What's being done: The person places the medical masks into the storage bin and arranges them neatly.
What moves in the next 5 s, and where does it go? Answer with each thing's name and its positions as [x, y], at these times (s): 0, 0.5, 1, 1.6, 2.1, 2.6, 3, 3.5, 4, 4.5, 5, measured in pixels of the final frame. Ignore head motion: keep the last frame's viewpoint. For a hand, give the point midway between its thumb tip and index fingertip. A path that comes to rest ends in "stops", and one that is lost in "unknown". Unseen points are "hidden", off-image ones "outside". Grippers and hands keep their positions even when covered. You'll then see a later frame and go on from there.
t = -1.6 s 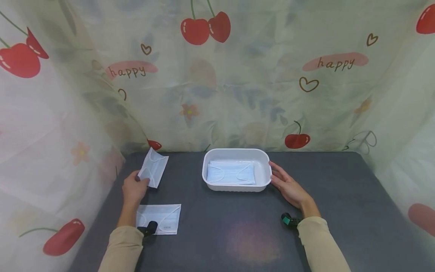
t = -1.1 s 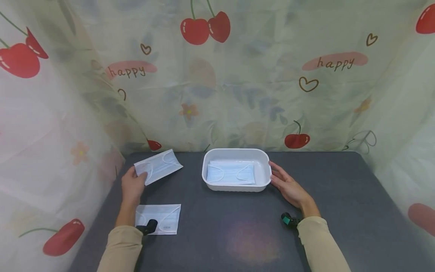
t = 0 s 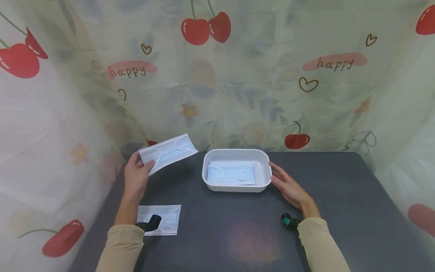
light blue medical mask: [168, 153] [176, 149] [187, 147] [202, 146] [213, 150] [220, 152] [225, 156] [229, 160] [231, 165] [232, 169] [232, 172]
left hand: [152, 153] [159, 148] [171, 144] [184, 142] [196, 146] [204, 146] [209, 147] [215, 150] [218, 153] [218, 154] [213, 154]

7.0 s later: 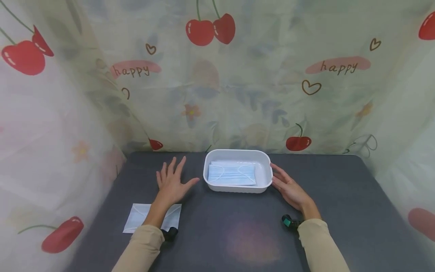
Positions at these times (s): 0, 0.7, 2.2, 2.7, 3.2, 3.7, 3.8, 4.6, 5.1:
light blue medical mask: [152, 218] [152, 218] [152, 218] [152, 218] [152, 218] [154, 219] [154, 219] [156, 208] [155, 200]

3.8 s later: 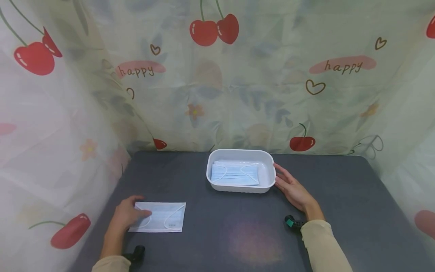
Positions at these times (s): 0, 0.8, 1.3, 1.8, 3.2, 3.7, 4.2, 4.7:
light blue medical mask: [157, 217] [159, 206] [158, 198] [159, 191] [175, 167] [184, 164] [195, 161] [206, 158]
left hand: [149, 203] [147, 194] [142, 188] [146, 183] [160, 162] [170, 156] [179, 152] [189, 150]

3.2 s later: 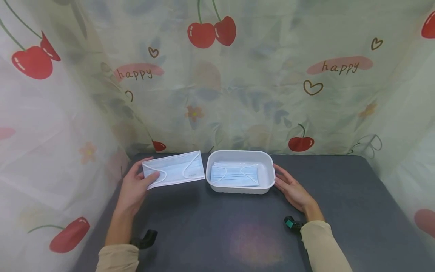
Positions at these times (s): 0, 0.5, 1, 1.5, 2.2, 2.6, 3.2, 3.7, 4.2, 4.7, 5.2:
light blue medical mask: [174, 169] [183, 165] [194, 163] [205, 159] [214, 150] [223, 150] [230, 154] [234, 163] [236, 166] [236, 169] [235, 171]
left hand: [159, 164] [169, 158] [178, 154] [188, 152] [199, 146] [208, 143] [217, 146] [223, 152] [223, 155] [221, 157] [214, 155]

